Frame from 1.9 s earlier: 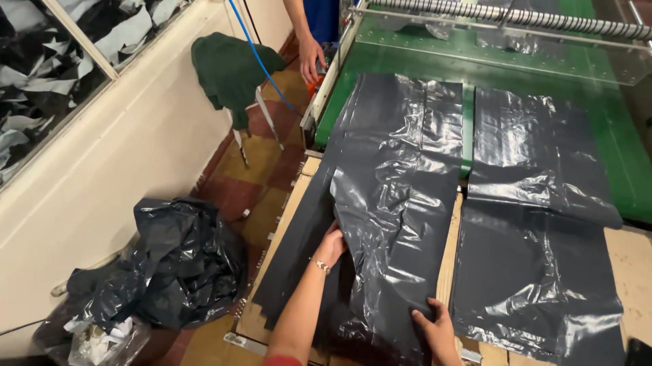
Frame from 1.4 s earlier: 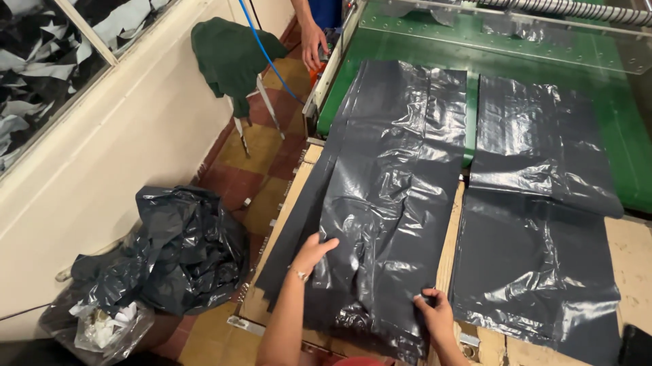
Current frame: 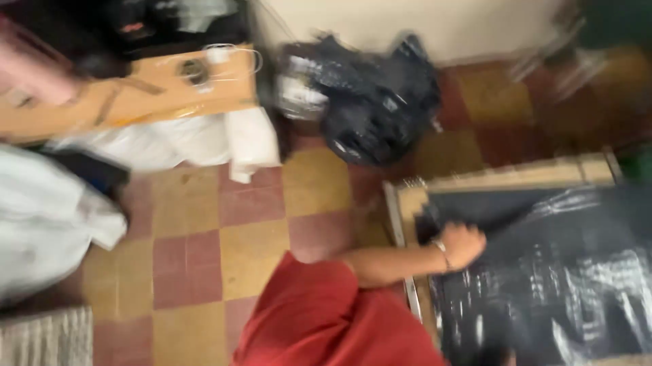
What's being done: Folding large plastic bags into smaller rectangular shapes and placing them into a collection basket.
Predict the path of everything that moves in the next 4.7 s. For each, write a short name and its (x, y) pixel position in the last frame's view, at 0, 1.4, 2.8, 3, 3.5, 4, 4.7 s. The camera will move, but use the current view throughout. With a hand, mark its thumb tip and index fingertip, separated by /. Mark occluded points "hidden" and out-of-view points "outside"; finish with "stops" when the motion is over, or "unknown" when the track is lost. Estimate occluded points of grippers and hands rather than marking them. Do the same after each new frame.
stack of black plastic bags: (570, 280) (564, 276) (606, 279) (603, 280) (612, 284) (606, 282) (601, 274)
left hand: (474, 243)/(470, 245) (475, 209)/(470, 205) (447, 221)/(446, 211) (444, 219)/(442, 214) (446, 210)/(455, 205) (438, 294)/(463, 257) (434, 240)/(460, 231)
right hand: (509, 349)/outside (496, 332)/(497, 341) (502, 348)/outside (516, 350)/outside (519, 340)/(524, 344) (533, 342)/(572, 358) (547, 331)/(587, 358)

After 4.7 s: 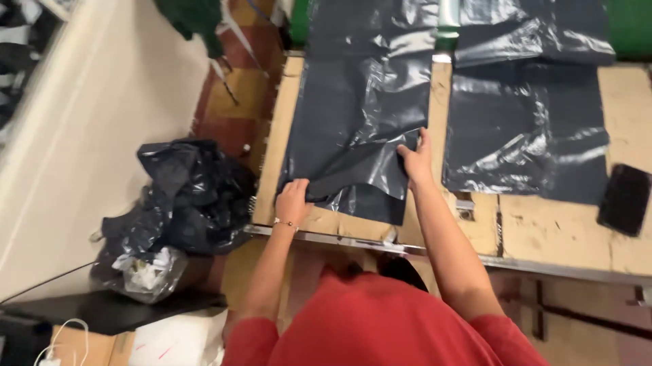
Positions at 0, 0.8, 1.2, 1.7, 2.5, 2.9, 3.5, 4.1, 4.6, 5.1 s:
stack of black plastic bags: (362, 97) (368, 87) (367, 90) (355, 160) (357, 101) (361, 92) (358, 99) (360, 119) stops
left hand: (312, 205)/(310, 181) (317, 202)/(325, 197) (330, 176)/(336, 169) (298, 276)/(311, 269) (300, 172)/(300, 172) (304, 168)/(298, 171) (303, 172)/(296, 171) (296, 185)/(292, 184) (345, 168)/(332, 153) (363, 158)/(356, 138)
right hand: (398, 147)/(423, 127) (404, 178)/(423, 170) (323, 232)/(317, 206) (470, 220)/(477, 211) (414, 89)/(432, 79) (439, 176)/(445, 173) (433, 171)/(437, 172) (438, 191)/(441, 196) (401, 177)/(402, 159) (394, 88)/(410, 59)

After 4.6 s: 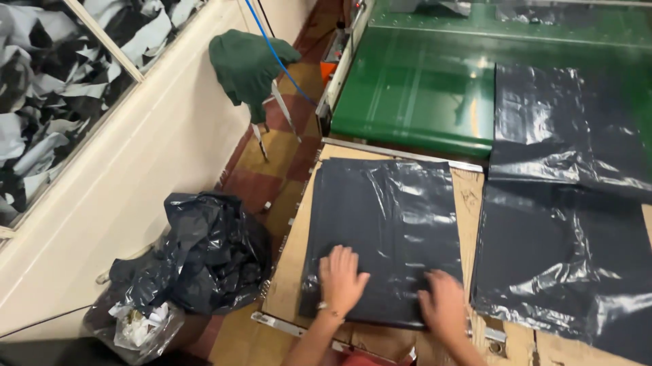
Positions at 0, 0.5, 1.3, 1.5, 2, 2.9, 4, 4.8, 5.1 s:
stack of black plastic bags: (385, 239) (384, 236) (384, 259) (387, 272) (383, 279) (391, 294) (359, 292) stops
stack of black plastic bags: (565, 198) (565, 198) (565, 198) (565, 198) (565, 198) (565, 198) (638, 232) outside outside
left hand: (364, 276)/(353, 258) (384, 268)/(380, 245) (315, 204)/(338, 213) (323, 234)/(315, 226) (400, 280)/(395, 254) (340, 261)/(347, 277) (555, 346)/(554, 300) (466, 352)/(494, 342) outside
right hand: (423, 297)/(425, 277) (422, 195)/(440, 170) (442, 263)/(449, 261) (457, 301)/(451, 293) (376, 268)/(383, 243) (417, 334)/(409, 332) (651, 291)/(639, 289) outside outside

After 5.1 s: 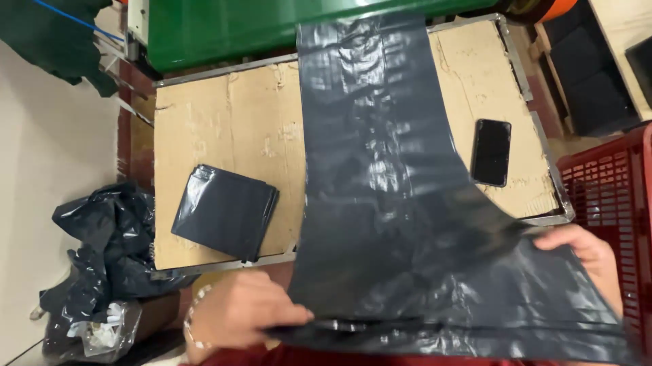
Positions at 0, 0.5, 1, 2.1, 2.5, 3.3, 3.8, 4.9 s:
stack of black plastic bags: (225, 211) (225, 211) (225, 211) (225, 211) (225, 211) (225, 211) (225, 211) (230, 234)
stack of black plastic bags: (397, 193) (370, 129) (369, 134) (376, 166) (375, 160) (406, 180) (430, 176) (243, 222)
left hand: (284, 307)/(308, 306) (293, 118)/(301, 129) (307, 130)/(299, 132) (280, 135)/(299, 140) (340, 204)/(332, 180) (370, 151)/(362, 162) (365, 178)/(365, 175) (224, 209)/(216, 191)
right hand: (530, 258)/(534, 239) (429, 63)/(434, 63) (416, 67)/(429, 61) (436, 149)/(435, 153) (419, 201)/(408, 170) (429, 213)/(419, 212) (416, 189)/(413, 183) (253, 221)/(268, 177)

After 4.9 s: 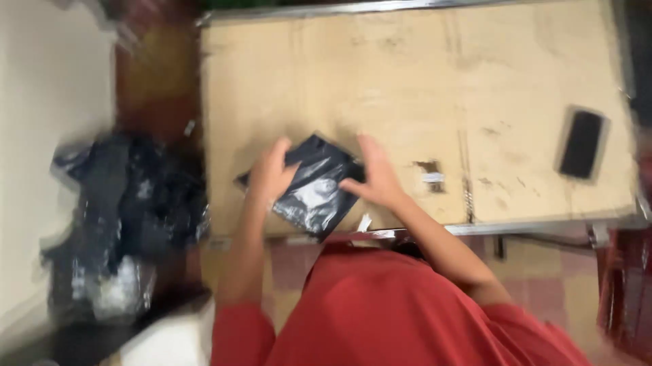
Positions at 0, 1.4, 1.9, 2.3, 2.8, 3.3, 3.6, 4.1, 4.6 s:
stack of black plastic bags: (314, 183) outside outside stops
black smartphone: (582, 144) (582, 144) (575, 143) (567, 140) (562, 144) (570, 139) (565, 146) (575, 137) (578, 135)
left hand: (298, 167)/(291, 146) (573, 193)/(570, 189) (525, 201)/(522, 198) (443, 201)/(441, 198) (436, 172)/(432, 170) (453, 163)/(451, 162) (533, 177)/(535, 151) (542, 176)/(548, 144) (543, 178)/(544, 146)
right hand: (342, 186)/(361, 138) outside (587, 154)/(630, 145) (550, 137)/(602, 129) (543, 157)/(598, 145) (546, 153)/(604, 140) (565, 145)/(596, 143) (619, 144)/(608, 129) (616, 142)/(606, 125)

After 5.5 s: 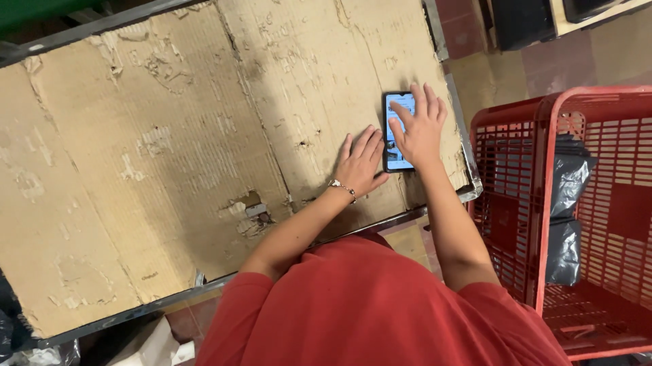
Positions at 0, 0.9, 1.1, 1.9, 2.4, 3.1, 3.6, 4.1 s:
black smartphone: (400, 131) (400, 131) (400, 131) (406, 132) (423, 127) stops
left hand: (388, 175)/(383, 140) (223, 167)/(215, 160) (214, 177)/(202, 174) (219, 175)/(205, 173) stops
right hand: (390, 116)/(392, 106) (426, 156)/(427, 154) (420, 151)/(425, 144) (381, 160)/(423, 136) (400, 160)/(451, 134) (407, 160)/(444, 133) (402, 149)/(438, 123) (404, 170)/(445, 141)

